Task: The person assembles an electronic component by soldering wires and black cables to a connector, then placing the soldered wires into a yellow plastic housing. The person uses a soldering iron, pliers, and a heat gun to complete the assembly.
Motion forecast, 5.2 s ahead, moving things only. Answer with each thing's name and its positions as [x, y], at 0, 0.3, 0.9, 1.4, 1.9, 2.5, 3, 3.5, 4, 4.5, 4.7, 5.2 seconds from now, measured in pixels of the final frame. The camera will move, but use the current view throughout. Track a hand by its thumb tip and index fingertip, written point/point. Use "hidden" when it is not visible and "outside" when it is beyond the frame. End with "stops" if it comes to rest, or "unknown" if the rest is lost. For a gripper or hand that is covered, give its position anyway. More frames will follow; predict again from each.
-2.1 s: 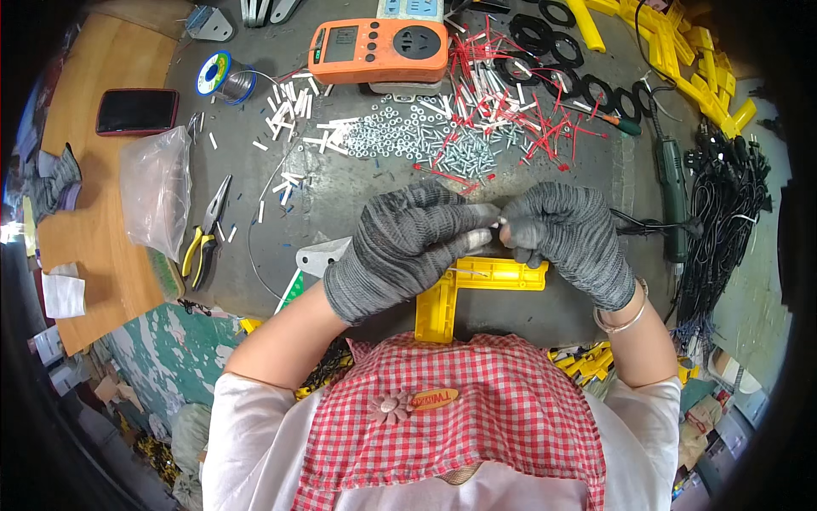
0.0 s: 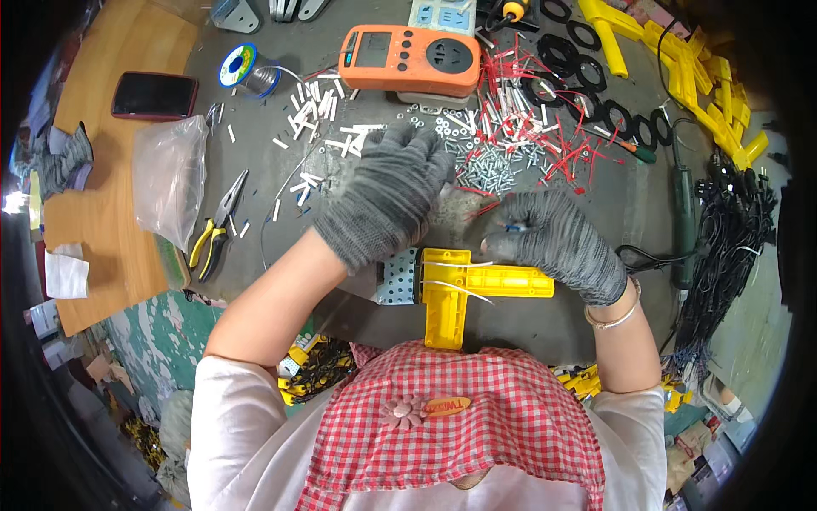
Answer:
pipe welder with metal plate and yellow housing: [425, 277] [425, 277] [425, 277] [425, 277] [425, 277] [425, 277] [425, 277] [425, 277] [425, 277] [425, 277] [435, 274] [452, 268]
black power cord: [637, 259] [631, 256] [632, 258] [631, 259] [626, 257] [621, 258] [629, 232] [629, 226] [629, 243] [635, 244] [636, 246] [628, 244]
left hand: [441, 186]/[441, 165] [478, 218]/[474, 203] [426, 273]/[437, 239] [467, 272]/[461, 244] [461, 252]/[461, 234] [479, 260]/[474, 245] [478, 260]/[471, 231] [472, 259]/[473, 239] [473, 257]/[469, 238] [398, 235]/[415, 195] [433, 292]/[450, 275] [441, 301]/[467, 284]
right hand: [492, 249]/[490, 229] [497, 207]/[502, 199] [490, 264]/[489, 235] [483, 250]/[484, 227] [509, 238]/[501, 229] [499, 263]/[493, 239] [502, 274]/[486, 234] [497, 265]/[487, 243] [500, 253]/[492, 230] [494, 221]/[494, 207] [490, 223]/[489, 202] [507, 264]/[506, 240]

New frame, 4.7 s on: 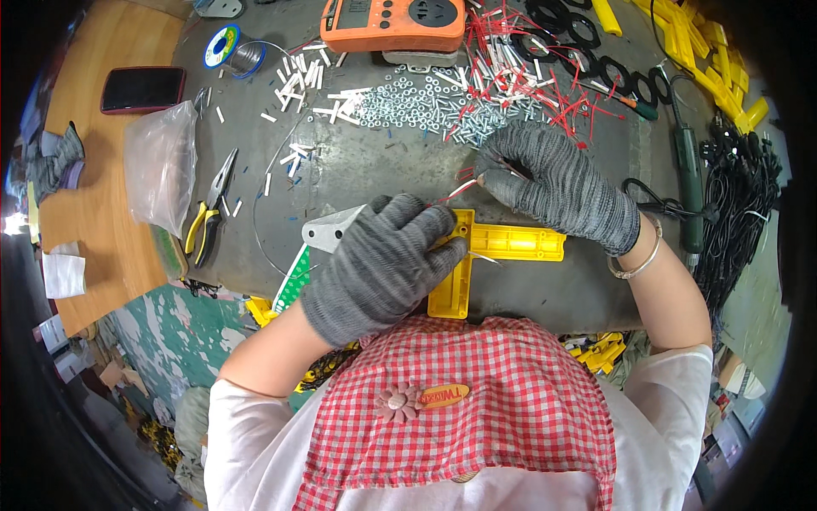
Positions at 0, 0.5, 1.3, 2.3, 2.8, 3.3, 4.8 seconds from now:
pipe welder with metal plate and yellow housing: [434, 243] [451, 235] [428, 225] stops
strand of solder wire: [258, 190] [258, 190] [258, 190] [258, 190] [258, 190] [258, 190] [252, 206]
left hand: [434, 263]/[449, 244] [442, 273]/[468, 252] [471, 260]/[468, 241] [460, 256]/[465, 233] [463, 262]/[469, 241] [461, 277]/[479, 253] [317, 288]/[308, 266]
right hand: [489, 184]/[485, 163] [510, 226]/[507, 200] [512, 252]/[512, 240] [521, 260]/[520, 242] [510, 283]/[511, 264] [512, 257]/[515, 239] [597, 18]/outside

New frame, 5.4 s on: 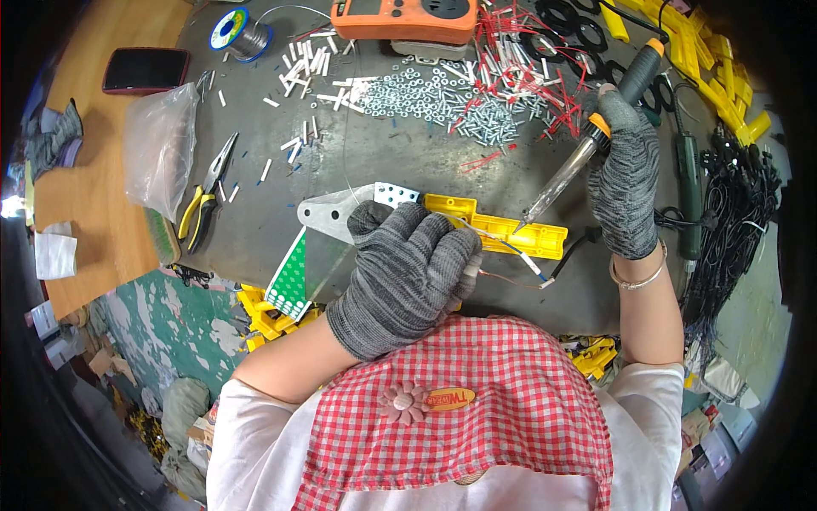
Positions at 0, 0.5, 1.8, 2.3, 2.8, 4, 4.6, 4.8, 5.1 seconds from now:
black power cord: [663, 217] [663, 217] [663, 217] [663, 217] [663, 217] [634, 218] stops
black and orange soldering iron: [595, 132] [565, 137] [547, 165] [549, 167] [646, 127] outside stops
strand of solder wire: [347, 160] [354, 149] [343, 155] [341, 158] hidden [232, 187] stops
left hand: [462, 264]/[466, 240] [469, 262]/[476, 235] [448, 283]/[459, 253] [452, 287]/[470, 264] [364, 265]/[344, 225] [438, 233]/[439, 209] [444, 235]/[446, 216] stops
right hand: [599, 114]/[582, 88] [572, 113]/[549, 113] [542, 136]/[527, 145] [542, 139]/[530, 147] [669, 123]/[641, 105] [504, 246]/[507, 227] [494, 240]/[494, 223] [485, 240]/[486, 221] [484, 236]/[482, 219]

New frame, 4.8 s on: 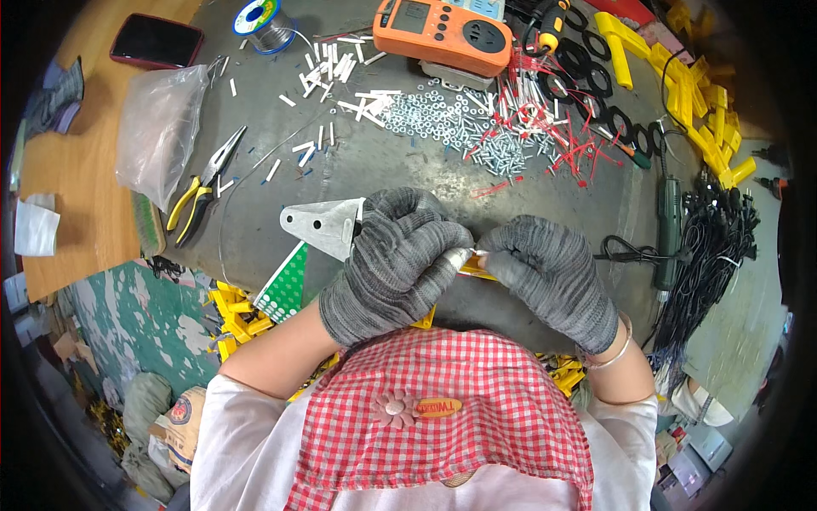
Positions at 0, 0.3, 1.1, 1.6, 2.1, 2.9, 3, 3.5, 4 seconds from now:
pipe welder with metal plate and yellow housing: [415, 249] [415, 249] [415, 249] [414, 242] [411, 229] [411, 228] [412, 228] [414, 229] [424, 204]
green and orange screwdriver: [631, 152] [631, 152] [631, 152] [631, 152] [631, 152] [632, 153] [639, 154] [492, 263] hidden
left hand: [456, 258]/[461, 240] [454, 257]/[458, 241] [458, 256]/[464, 236] [436, 274]/[446, 252] [426, 291]/[444, 274] [428, 285]/[441, 275] [431, 283]/[444, 272] [430, 291]/[444, 271] [527, 340]/[537, 272]
right hand: [491, 264]/[491, 246] [491, 260]/[489, 244] [492, 282]/[482, 259] [491, 289]/[489, 275] [450, 248]/[439, 223] [631, 157]/[629, 131] [640, 161]/[636, 135] [515, 306]/[514, 281] [397, 304]/[382, 283]

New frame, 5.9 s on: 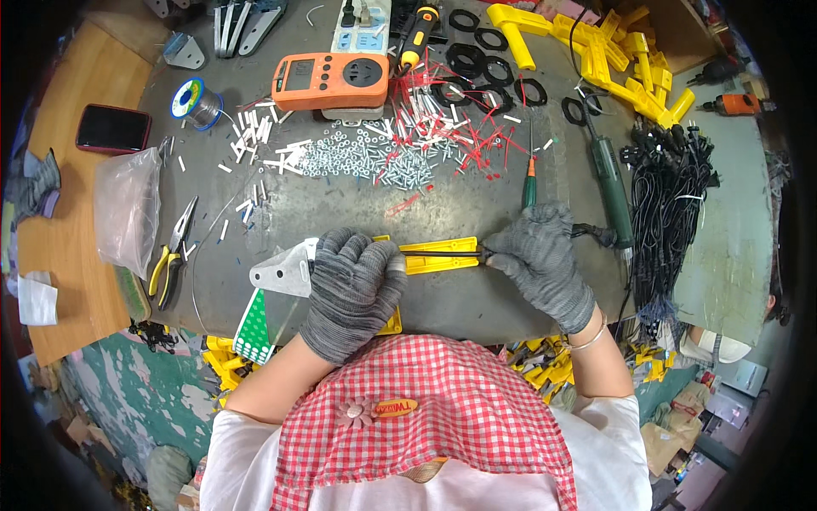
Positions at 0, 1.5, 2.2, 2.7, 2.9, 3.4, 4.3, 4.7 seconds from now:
pipe welder with metal plate and yellow housing: [373, 255] [359, 261] [353, 261] [354, 254] [358, 254] [354, 269] [349, 261] [350, 270]
black power cord: [581, 233] [517, 238] [517, 238] [517, 238] [517, 238] [517, 238] [570, 232] [515, 248]
yellow T-shaped housing cover: hidden hidden [587, 57] [555, 245] [521, 287] [390, 269] [426, 253] [391, 268]
left hand: [392, 263]/[392, 251] [386, 320]/[392, 297] [386, 315]/[389, 297] [386, 315]/[391, 295] [385, 318]/[389, 295] [369, 278]/[350, 227] [431, 277]/[430, 233] [444, 260]/[435, 229]
right hand: [491, 258]/[492, 243] [665, 82]/[659, 83] [605, 102]/[615, 77] [504, 249]/[523, 211] [480, 275]/[489, 238] [429, 270]/[414, 228] [491, 252]/[485, 230] [461, 172]/[455, 158]

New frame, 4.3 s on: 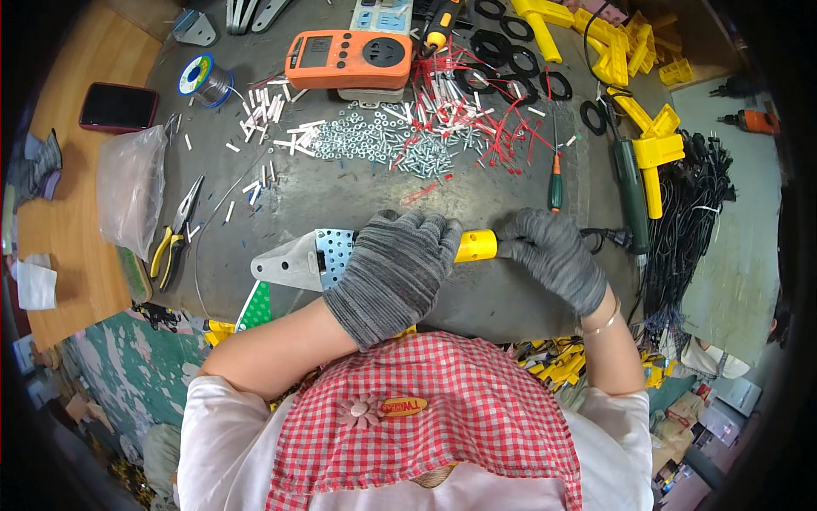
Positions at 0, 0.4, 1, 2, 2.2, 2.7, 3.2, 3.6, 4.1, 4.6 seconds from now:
black power cord: [591, 239] [532, 250] stops
yellow T-shaped housing cover: [440, 249] [403, 263] stops
left hand: [443, 274]/[445, 228] [459, 258]/[451, 224] [417, 172]/[420, 166] [436, 162]/[426, 147] [438, 166]/[432, 154] [428, 162]/[425, 150] [344, 238]/[346, 210] [380, 358]/[385, 340] [400, 346]/[396, 263] [388, 207]/[390, 193]
right hand: [507, 252]/[503, 228] [481, 167]/[476, 152] [479, 151]/[475, 139] [495, 161]/[487, 148] [481, 163]/[474, 148] [480, 165]/[473, 152] [408, 219]/[402, 204] [424, 333]/[420, 318] [424, 344]/[425, 330] [435, 347]/[423, 332]

